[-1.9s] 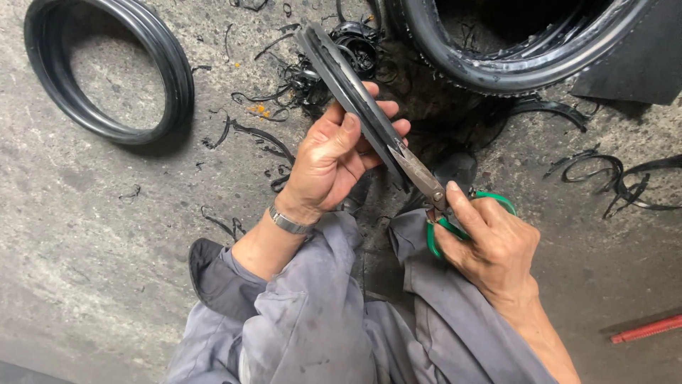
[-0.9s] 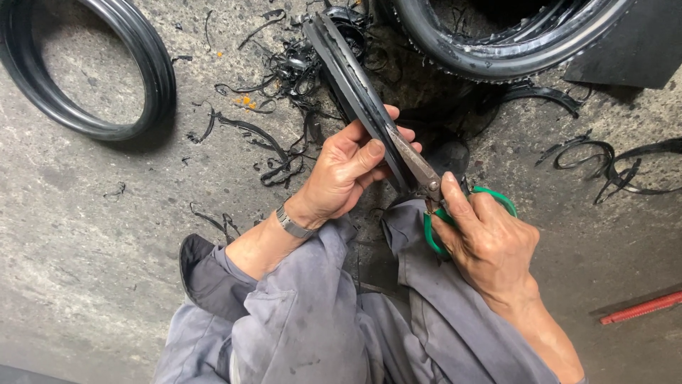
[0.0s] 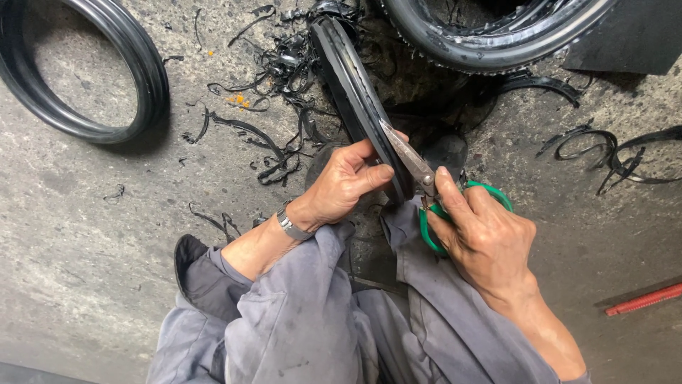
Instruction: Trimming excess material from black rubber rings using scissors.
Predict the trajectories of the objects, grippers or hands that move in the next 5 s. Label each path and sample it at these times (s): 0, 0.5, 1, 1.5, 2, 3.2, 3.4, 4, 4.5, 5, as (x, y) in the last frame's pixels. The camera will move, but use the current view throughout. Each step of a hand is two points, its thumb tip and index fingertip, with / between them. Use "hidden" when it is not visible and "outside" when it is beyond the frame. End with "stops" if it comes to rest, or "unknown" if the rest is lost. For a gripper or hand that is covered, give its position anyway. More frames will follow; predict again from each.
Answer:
black rubber ring: (360, 105) (368, 115) (341, 93) (336, 87) (334, 86) (355, 89) (351, 87) (358, 93) (355, 88) (362, 93)
green-handled scissors: (429, 181) (424, 185) (441, 191) (431, 183) (431, 180) (436, 184) (434, 183) (431, 179) (442, 187) (441, 182)
left hand: (389, 170)/(404, 142) (393, 187)/(408, 125) (336, 111)/(357, 77) (321, 97)/(345, 69) (331, 103)/(349, 71) (355, 116)/(375, 84) (353, 118)/(373, 86) (369, 131)/(384, 101) (365, 125)/(381, 93) (382, 134)/(395, 107)
right hand: (429, 216)/(439, 172) (425, 217)/(435, 172) (440, 214)/(451, 177) (429, 210)/(442, 172) (428, 211)/(441, 170) (434, 212)/(448, 173) (433, 215)/(448, 171) (429, 210)/(444, 166) (434, 207)/(454, 173) (437, 216)/(452, 173)

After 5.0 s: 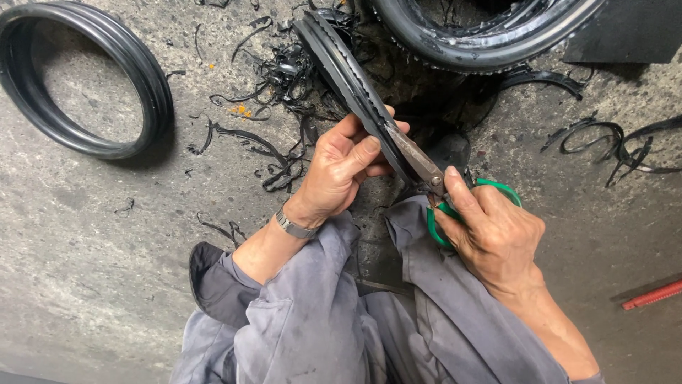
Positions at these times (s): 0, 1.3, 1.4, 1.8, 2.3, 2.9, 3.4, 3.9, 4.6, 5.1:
black rubber ring: (355, 98) (367, 106) (370, 107) (372, 119) (331, 100) (340, 102) (342, 103) (344, 105) (353, 114) (360, 117)
left hand: (377, 137)/(388, 111) (398, 166)/(410, 147) (409, 180)/(419, 161) (369, 133)/(391, 109) (322, 102)/(349, 79) (317, 100)/(345, 80) (332, 110)/(354, 87) (344, 122)/(364, 98) (374, 147)/(389, 125) (388, 166)/(403, 148)

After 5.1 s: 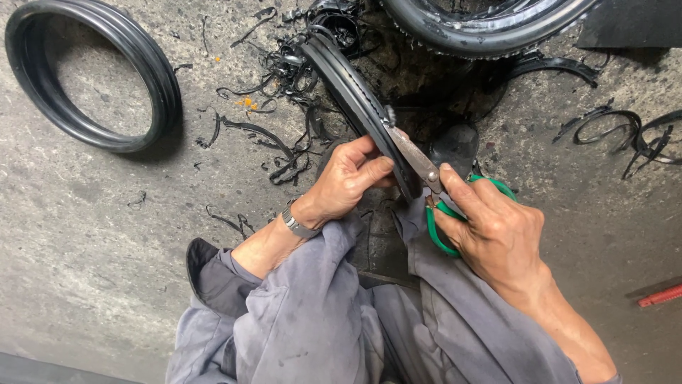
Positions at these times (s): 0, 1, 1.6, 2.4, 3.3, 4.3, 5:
black rubber ring: (360, 112) (354, 119) (333, 92) (345, 94) (359, 99) (376, 106) (341, 110)
green-handled scissors: (433, 177) (464, 178) (438, 184) (438, 178) (437, 179) (443, 177) (454, 189)
left hand: (389, 161)/(405, 143) (334, 124)/(365, 103) (316, 96)/(347, 72) (342, 109)/(367, 82) (377, 134)/(396, 111) (409, 175)/(422, 161) (322, 109)/(346, 80)
right hand: (432, 213)/(443, 170) (448, 204)/(469, 165) (439, 216)/(449, 173) (441, 211)/(449, 169) (437, 216)/(447, 169) (443, 211)/(453, 168) (443, 211)/(461, 172)

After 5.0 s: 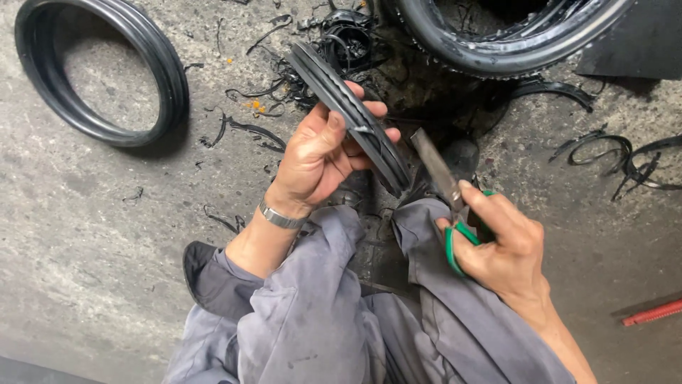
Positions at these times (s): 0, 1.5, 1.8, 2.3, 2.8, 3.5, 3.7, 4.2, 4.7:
black rubber ring: (351, 117) (355, 120) (358, 121) (361, 123) (366, 126) (340, 114) (329, 110) (319, 116) (328, 113)
green-handled scissors: (456, 197) (435, 190) (433, 189) (431, 185) (432, 184) (442, 179) (427, 185) (414, 191) (418, 185)
left hand: (333, 116)/(356, 89) (370, 147)/(383, 119) (376, 150)/(389, 126) (393, 167)/(404, 142) (401, 183)/(413, 167) (308, 107)/(334, 82) (290, 105)/(322, 78) (267, 101)/(316, 91) (301, 113)/(338, 103)
right hand: (444, 219)/(464, 182) (435, 228)/(443, 180) (433, 225)/(441, 180) (432, 221)/(441, 178) (432, 221)/(441, 177) (433, 202)/(453, 164) (424, 209)/(436, 172) (424, 216)/(425, 177) (424, 215)/(425, 174)

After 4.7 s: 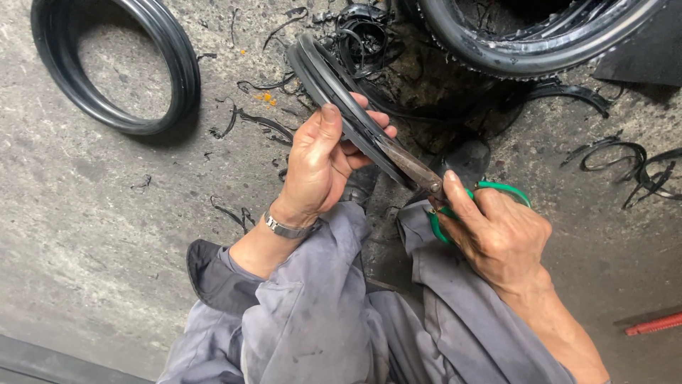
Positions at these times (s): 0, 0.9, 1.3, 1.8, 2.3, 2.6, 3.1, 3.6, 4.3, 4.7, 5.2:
black rubber ring: (352, 111) (384, 113) (369, 117) (354, 107) (361, 109) (362, 106) (351, 93) (358, 99) (379, 111) (401, 156) (376, 118)
green-handled scissors: (436, 189) (434, 181) (470, 179) (444, 191) (440, 185) (436, 179) (453, 174) (440, 178) (454, 188) (464, 180) (471, 180)
left hand: (325, 109)/(362, 101) (408, 164)/(421, 156) (345, 123)/(374, 93) (342, 111)/(352, 79) (361, 127)/(367, 94) (367, 131)/(371, 98) (292, 70)/(330, 60) (333, 94)/(355, 83) (407, 152)/(412, 130) (421, 237)/(442, 204) (371, 147)/(395, 110)
right hand: (439, 219)/(445, 178) (436, 213)/(446, 170) (449, 202)/(484, 165) (443, 216)/(457, 179) (438, 211)/(452, 173) (434, 204)/(450, 166) (437, 200)/(465, 162) (436, 205)/(454, 165) (447, 216)/(462, 177) (442, 213)/(470, 164) (448, 217)/(465, 173)

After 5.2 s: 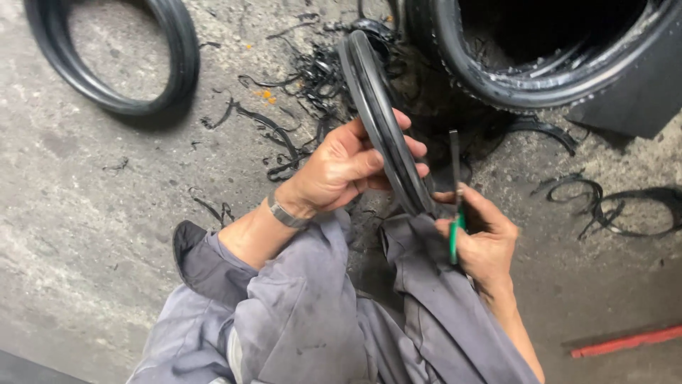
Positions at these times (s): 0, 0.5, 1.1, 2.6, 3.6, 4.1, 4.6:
black rubber ring: (386, 126) (388, 142) (418, 159) (355, 135) (369, 132) stops
green-handled scissors: (458, 194) (466, 195) (467, 212) (405, 185) (437, 203) (437, 203) (442, 205)
left hand: (379, 153)/(403, 121) (412, 208)/(429, 182) (369, 132)/(352, 105) (336, 148)/(278, 85) (370, 151)/(391, 126) (373, 155)/(393, 131) (371, 152)/(388, 126)
right hand: (435, 227)/(454, 187) (439, 220)/(473, 180) (458, 229)/(476, 196) (391, 213)/(409, 173) (438, 233)/(453, 194) (438, 234)/(450, 194) (439, 230)/(457, 193)

